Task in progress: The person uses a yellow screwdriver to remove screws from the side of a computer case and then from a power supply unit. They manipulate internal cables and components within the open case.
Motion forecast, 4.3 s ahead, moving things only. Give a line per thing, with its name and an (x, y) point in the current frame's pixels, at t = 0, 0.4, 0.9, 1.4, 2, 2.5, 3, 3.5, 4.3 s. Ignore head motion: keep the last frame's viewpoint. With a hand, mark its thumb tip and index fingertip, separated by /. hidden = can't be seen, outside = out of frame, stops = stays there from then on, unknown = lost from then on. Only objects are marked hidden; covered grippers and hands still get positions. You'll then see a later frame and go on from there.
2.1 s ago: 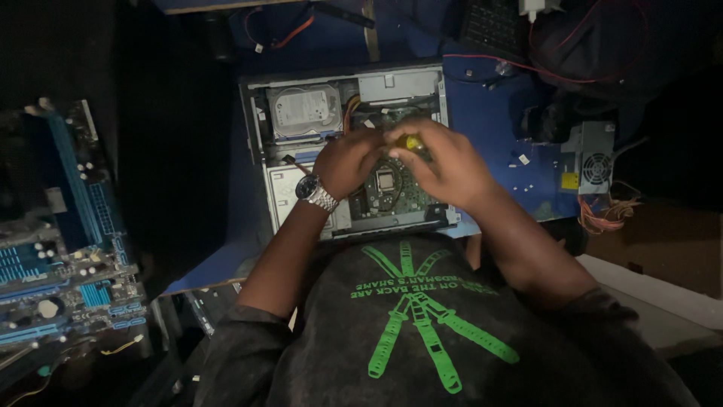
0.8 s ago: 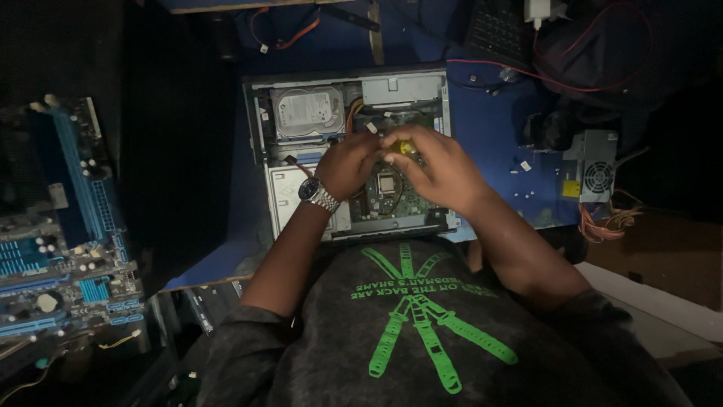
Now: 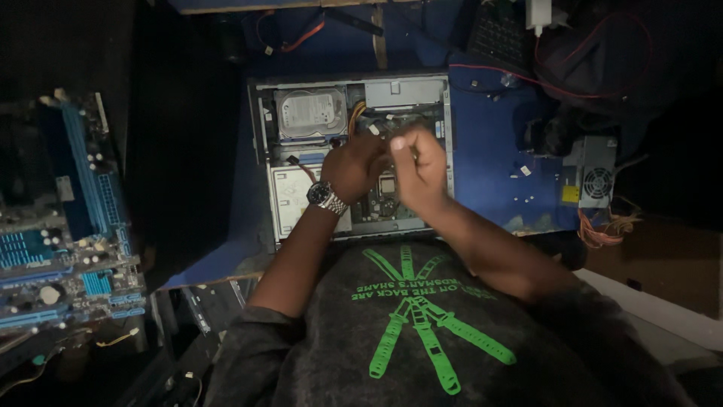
yellow screwdriver: (399, 147) (395, 142) (391, 136) (386, 130) (379, 142) (381, 141) (375, 126) (380, 130) (287, 223)
left hand: (387, 159)/(384, 149) (386, 152)/(388, 143) (377, 163)/(380, 150) (381, 154)/(383, 145) (383, 144)/(382, 138) (376, 147)/(375, 138) (365, 152)/(368, 134) (368, 145)/(370, 138) (334, 216)/(327, 211)
right hand: (393, 142)/(394, 150) (384, 123)/(413, 141) (363, 130)/(379, 153) (384, 118)/(388, 141) (366, 153)/(377, 142) (362, 165)/(376, 133) (371, 132)/(375, 121) (385, 122)/(379, 132) (432, 176)/(408, 183)

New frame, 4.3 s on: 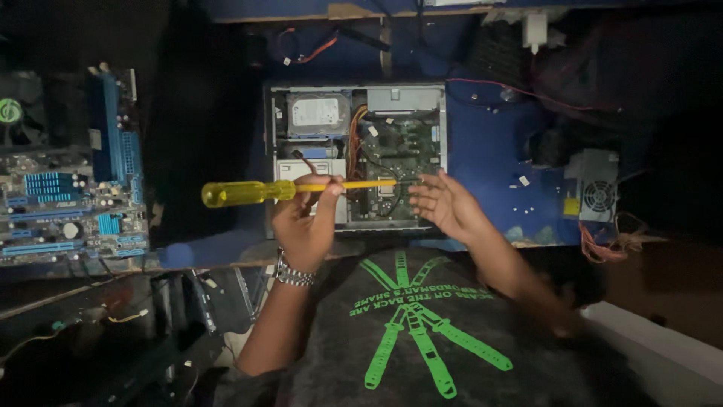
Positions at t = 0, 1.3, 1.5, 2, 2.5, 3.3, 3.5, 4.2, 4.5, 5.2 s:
yellow screwdriver: (288, 190) (291, 184) (300, 188) (291, 196) (286, 175) (287, 176) (288, 181) (269, 168) (316, 139) (317, 94)
left hand: (337, 188)/(329, 181) (325, 184)/(321, 178) (332, 185)/(328, 179) (318, 191)/(316, 186) (313, 171)/(310, 166) (312, 174)/(310, 167) (313, 179)/(310, 172) (304, 161)/(300, 155) (331, 139)/(328, 135) (334, 100)/(329, 98)
right hand: (443, 172)/(419, 179) (483, 174)/(483, 171) (457, 153)/(460, 147) (371, 142)/(388, 109) (365, 144)/(365, 117) (359, 138)/(360, 123) (363, 126)/(357, 109) (373, 137)/(386, 108) (366, 161)/(366, 152) (382, 182)/(379, 175)

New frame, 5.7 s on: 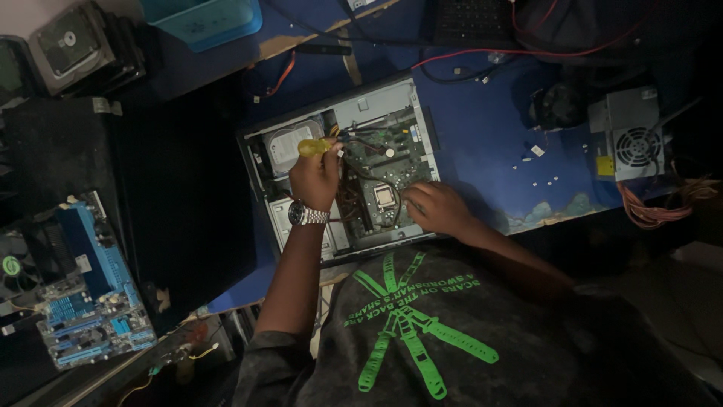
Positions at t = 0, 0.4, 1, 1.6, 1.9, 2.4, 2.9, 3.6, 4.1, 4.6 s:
yellow screwdriver: (323, 146) (332, 131) (317, 135) (308, 132) hidden hidden hidden hidden (296, 166) (290, 180)
left hand: (338, 145)/(334, 141) (345, 137)/(335, 135) (336, 138)/(328, 131) (320, 140)/(319, 136) (325, 141)/(321, 133) (324, 140)/(320, 132) (325, 139)/(322, 137) (320, 141)/(313, 135) (321, 156)/(308, 159) (316, 165)/(301, 169)
right hand: (410, 205)/(407, 197) (384, 177)/(384, 167) (302, 122)/(312, 134) (277, 155)/(292, 143) (279, 108)/(305, 131) (281, 111)/(308, 128) (282, 107)/(305, 129) (273, 110)/(280, 127) (411, 151)/(408, 154) (395, 190)/(399, 191)

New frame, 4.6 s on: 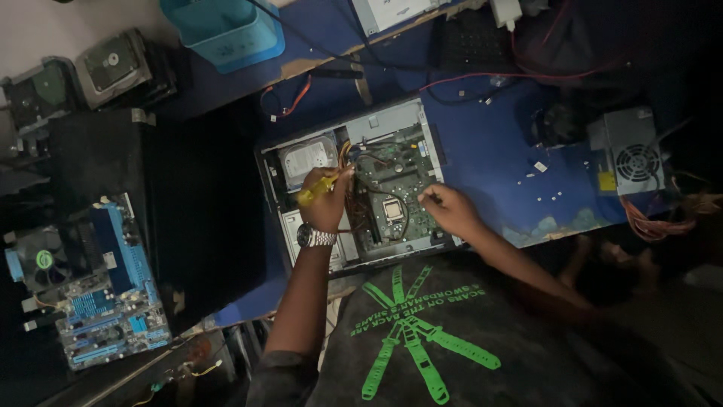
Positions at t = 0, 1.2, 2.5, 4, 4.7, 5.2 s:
yellow screwdriver: (325, 185) (324, 201) (316, 266) (277, 221) (279, 214) (279, 215)
left hand: (350, 171)/(335, 175) (351, 185)/(335, 188) (329, 279)/(328, 267) (298, 233)/(280, 219) stops
right hand: (420, 198)/(423, 200) (422, 192)/(422, 193) (539, 211)/(548, 209) (423, 183)/(425, 181) (416, 177)/(419, 177) (418, 182)/(418, 182)

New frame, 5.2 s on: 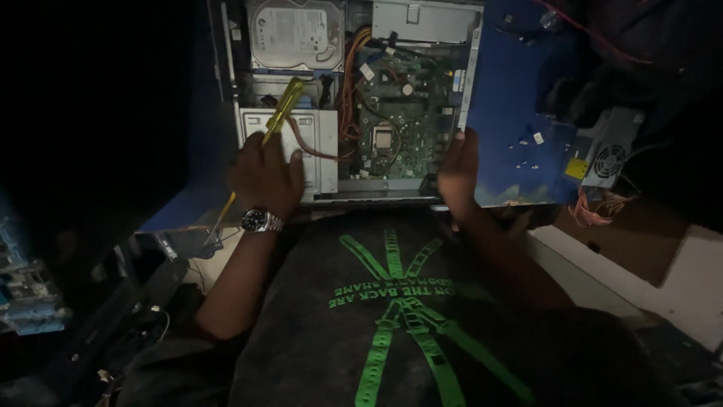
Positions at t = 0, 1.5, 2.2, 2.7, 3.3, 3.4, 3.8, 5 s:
yellow screwdriver: (272, 128) (405, 220) (521, 96) (528, 46) (530, 26) (531, 24) (524, 33) (522, 37)
left hand: (297, 156)/(274, 135) (367, 244)/(379, 232) (334, 182)/(332, 166) (340, 178)/(336, 167) stops
right hand: (459, 138)/(452, 135) (407, 210)/(409, 200) (526, 86)/(547, 70) (530, 30)/outside (534, 6)/outside (532, 5)/outside (528, 15)/outside (524, 12)/outside

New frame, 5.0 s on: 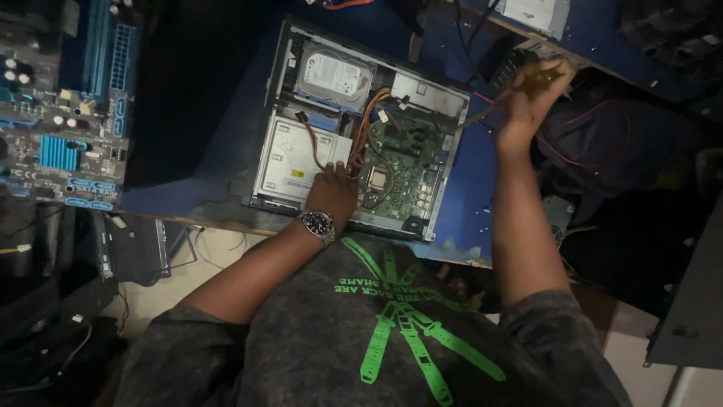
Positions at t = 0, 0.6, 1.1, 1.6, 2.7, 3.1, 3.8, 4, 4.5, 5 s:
yellow screwdriver: (514, 94) (514, 87) (506, 87) (510, 84) (509, 78) (509, 75) (503, 69) (501, 69) (508, 68) (514, 66)
right hand: (516, 80)/(549, 58) (588, 36)/(541, 66) (588, 30)/(547, 42) (579, 58)/(556, 39) (579, 44)/(540, 27) (571, 41)/(526, 40) (551, 31)/(522, 32) (558, 29)/(518, 35) (569, 35)/(535, 30) (569, 40)/(536, 28)

